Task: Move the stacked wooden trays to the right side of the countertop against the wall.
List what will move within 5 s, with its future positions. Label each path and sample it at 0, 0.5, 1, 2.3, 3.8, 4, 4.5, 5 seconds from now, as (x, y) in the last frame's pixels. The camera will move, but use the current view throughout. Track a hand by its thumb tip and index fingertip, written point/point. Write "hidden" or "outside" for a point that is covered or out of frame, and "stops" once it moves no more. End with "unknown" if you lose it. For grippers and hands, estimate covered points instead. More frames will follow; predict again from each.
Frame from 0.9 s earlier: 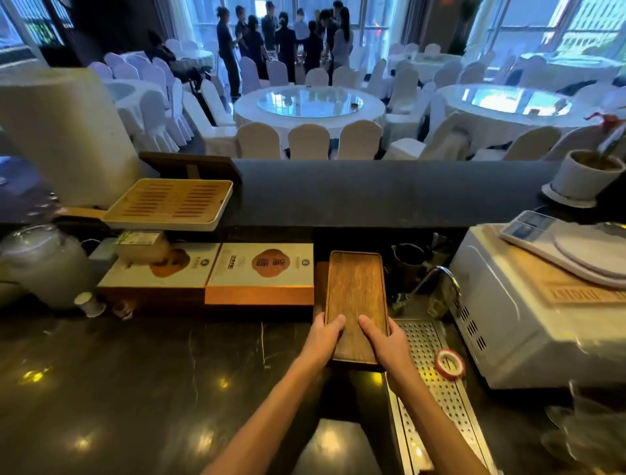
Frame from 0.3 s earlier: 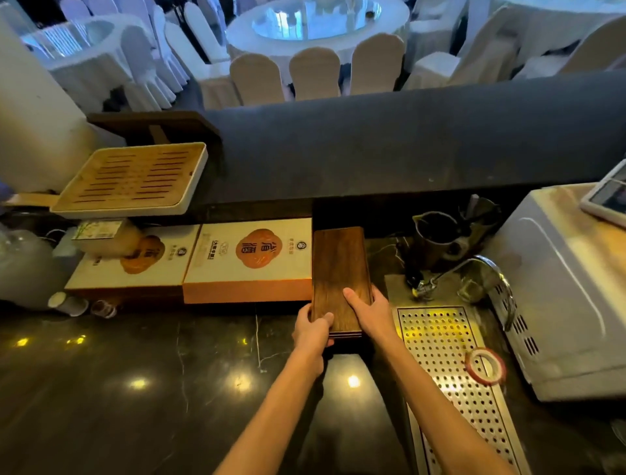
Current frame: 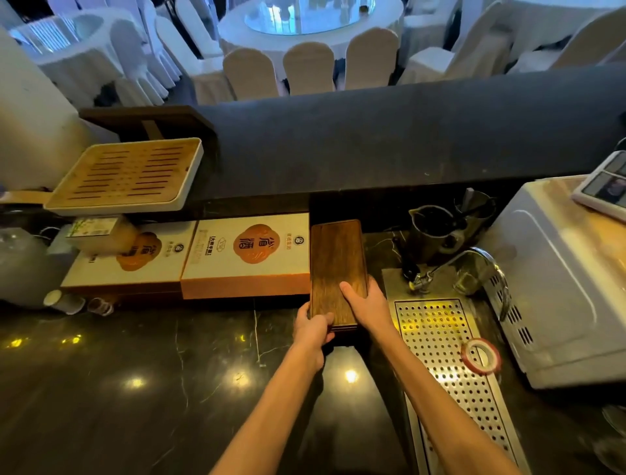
stack of dark wooden trays: (338, 273) (339, 273) (338, 271) (339, 259) stops
left hand: (329, 315)/(317, 301) (334, 321)/(314, 311) (329, 303)/(332, 300) (347, 308)/(332, 283) (332, 287)/(332, 288) (328, 281)/(330, 286) (326, 296)/(301, 295) (320, 318)/(322, 282)
right hand: (342, 281)/(354, 274) (342, 285)/(350, 277) (343, 282)/(351, 271) (351, 266)/(352, 262) (341, 218)/(335, 225) (337, 247)/(345, 241) (348, 294)/(366, 263) (348, 314)/(350, 275)

